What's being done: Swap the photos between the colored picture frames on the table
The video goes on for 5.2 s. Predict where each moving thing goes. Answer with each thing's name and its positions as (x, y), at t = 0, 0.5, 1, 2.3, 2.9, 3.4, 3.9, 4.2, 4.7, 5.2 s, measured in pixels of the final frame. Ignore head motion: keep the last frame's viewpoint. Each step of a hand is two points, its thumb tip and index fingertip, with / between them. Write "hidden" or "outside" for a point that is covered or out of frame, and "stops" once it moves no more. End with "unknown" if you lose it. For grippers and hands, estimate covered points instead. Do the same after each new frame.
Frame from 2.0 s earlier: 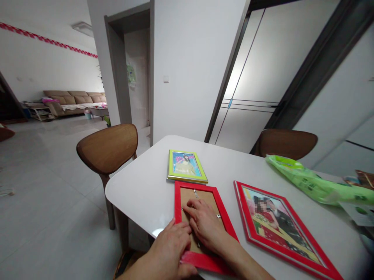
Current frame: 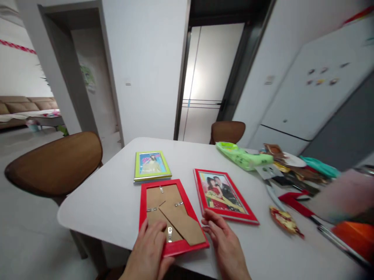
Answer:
red picture frame with purple wedding photo: (168, 214) (194, 189) (227, 184) (222, 192) stops
lime green picture frame: (151, 165) (151, 165) (151, 165) (155, 166) (158, 213) (158, 222) (160, 221) (158, 221) stops
brown backing board with stand: hidden hidden hidden hidden (160, 210) (159, 220) stops
left hand: (172, 256)/(170, 243) (210, 215)/(191, 190) (218, 202)/(208, 186) (153, 189)/(152, 181) (142, 211)/(140, 189) (133, 229)/(131, 207) (136, 231)/(134, 206) (135, 232)/(133, 207) (135, 232)/(133, 208) (134, 232)/(134, 209)
right hand: (206, 220)/(200, 211) (217, 208)/(212, 194) unknown

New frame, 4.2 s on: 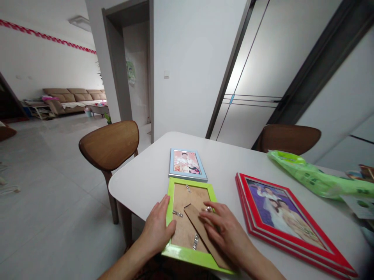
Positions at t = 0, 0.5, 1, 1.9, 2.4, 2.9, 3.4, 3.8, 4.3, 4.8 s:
lime green picture frame: (196, 220) (196, 220) (193, 218) (193, 221) (200, 224) (203, 221) (210, 222) (208, 219) (200, 216) (200, 220)
brown backing board with stand: (196, 219) (196, 219) (195, 217) (195, 219) (199, 214) (156, 208) (154, 211) (148, 210) stops
photo of woman in yellow dress: hidden hidden hidden hidden hidden (201, 220) (207, 220) (201, 208) (164, 210) (166, 211)
left hand: (171, 221)/(169, 197) (171, 222)/(169, 198) (170, 221)/(170, 200) (173, 224)/(171, 200) (182, 216)/(178, 202) (144, 199)/(144, 200) (151, 205)/(150, 190) (208, 241)/(217, 214) (145, 227)/(146, 205) (153, 229)/(155, 209)
right hand: (208, 222)/(199, 217) (190, 232)/(184, 228) (177, 209)/(176, 213) (192, 198)/(189, 192) (204, 218)/(197, 207) (220, 213)/(220, 198) (229, 209)/(228, 193) (222, 201)/(227, 186) (220, 206)/(221, 196) (193, 204)/(194, 193)

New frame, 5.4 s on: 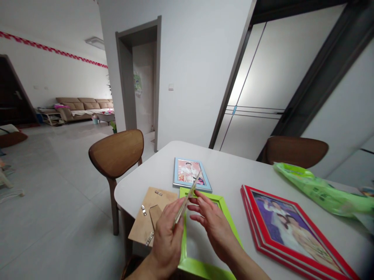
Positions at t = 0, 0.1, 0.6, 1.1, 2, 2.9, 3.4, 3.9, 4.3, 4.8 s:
brown backing board with stand: (154, 219) (154, 219) (154, 219) (154, 219) (180, 215) (208, 226) (208, 226) (207, 228) stops
photo of woman in yellow dress: (189, 198) (191, 204) (214, 231) (211, 229) (211, 216) hidden hidden hidden hidden hidden
left hand: (183, 221)/(187, 201) (185, 215)/(185, 199) (191, 247)/(188, 220) (201, 271)/(199, 237) (168, 244)/(175, 217) (200, 254)/(203, 243) outside/(199, 250) outside/(197, 251) outside/(194, 252) outside/(191, 254)
right hand: (198, 199)/(193, 192) (203, 204)/(199, 198) (222, 214)/(216, 201) (217, 211)/(215, 207) (195, 242)/(188, 221) (224, 251)/(214, 235) (222, 217)/(217, 218) (223, 227)/(217, 224) (213, 255)/(205, 256) (202, 248)/(199, 252)

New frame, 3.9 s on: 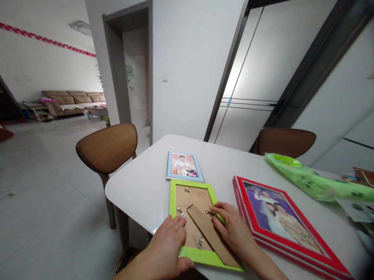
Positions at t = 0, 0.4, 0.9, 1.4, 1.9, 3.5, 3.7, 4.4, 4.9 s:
lime green picture frame: (198, 221) (198, 220) (195, 221) (195, 222) (194, 222) (208, 207) (230, 205) (276, 212) (279, 215)
light blue picture frame: (185, 166) (185, 166) (185, 166) (185, 166) (185, 166) (185, 166) (185, 166) (185, 166) (189, 182)
brown backing board with stand: (198, 219) (197, 218) (195, 219) (194, 219) (193, 220) (210, 203) hidden hidden hidden
pink photo of person in white: (185, 166) (185, 166) (185, 166) (185, 166) (185, 166) (185, 166) (185, 166) (185, 166) (189, 180)
left hand: (194, 271)/(188, 242) (190, 270)/(185, 243) (186, 272)/(181, 246) (184, 271)/(180, 246) (184, 271)/(180, 248) (220, 244)/(213, 236) (257, 240)/(235, 216) (258, 221)/(252, 200) (198, 216)/(194, 198)
right hand: (214, 217)/(208, 214) (202, 245)/(195, 246) (192, 240)/(190, 243) (200, 246)/(193, 252) (178, 211)/(174, 214) (218, 221)/(201, 216) (244, 218)/(229, 202) (315, 217)/(310, 208) (220, 215)/(217, 199)

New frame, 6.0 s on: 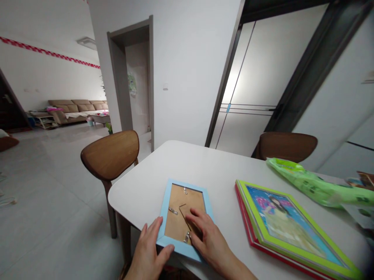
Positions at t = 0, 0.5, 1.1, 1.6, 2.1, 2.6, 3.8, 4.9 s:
light blue picture frame: (188, 217) (188, 219) (189, 220) (190, 223) (193, 223) (194, 221) (207, 218) (198, 221)
brown backing board with stand: (188, 215) (188, 218) (188, 218) (189, 220) (192, 221) (194, 220) (155, 203) (147, 198)
pink photo of person in white: hidden hidden hidden hidden hidden hidden (208, 216) (165, 209)
left hand: (167, 243)/(164, 217) (176, 259)/(177, 233) (180, 267)/(179, 247) (179, 266)/(178, 248) (180, 266)/(180, 247) (179, 258)/(180, 246) (141, 195)/(136, 188) (148, 223)/(148, 211)
right hand: (193, 231)/(185, 216) (193, 243)/(182, 231) (175, 215)/(172, 214) (207, 217)/(199, 214) (192, 196)/(189, 197) (189, 206)/(188, 196) (227, 215)/(226, 198) (220, 218)/(219, 207)

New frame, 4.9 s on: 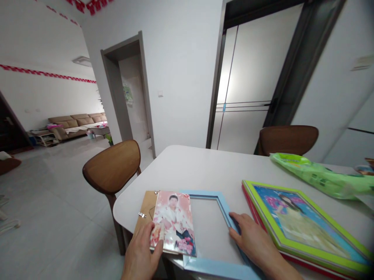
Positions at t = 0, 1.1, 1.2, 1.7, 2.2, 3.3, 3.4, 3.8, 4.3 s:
brown backing board with stand: (148, 212) (148, 212) (148, 212) (148, 212) (159, 220) (208, 226) stops
pink photo of person in white: (174, 222) (216, 225) (217, 226) (208, 227) (209, 228) hidden hidden hidden hidden
left hand: (157, 239)/(156, 225) (191, 232)/(183, 211) (196, 247)/(192, 222) (209, 267)/(208, 244) (140, 247)/(146, 226) (202, 258)/(205, 254) (209, 270)/(207, 252) (209, 279)/(205, 256) (208, 279)/(206, 252)
right hand: (233, 226)/(229, 213) (222, 212)/(215, 200) (223, 214)/(213, 202) (217, 213)/(217, 211) (176, 232)/(176, 216) (230, 251)/(222, 237) (229, 241)/(222, 231) (223, 214)/(219, 216) (227, 221)/(223, 223)

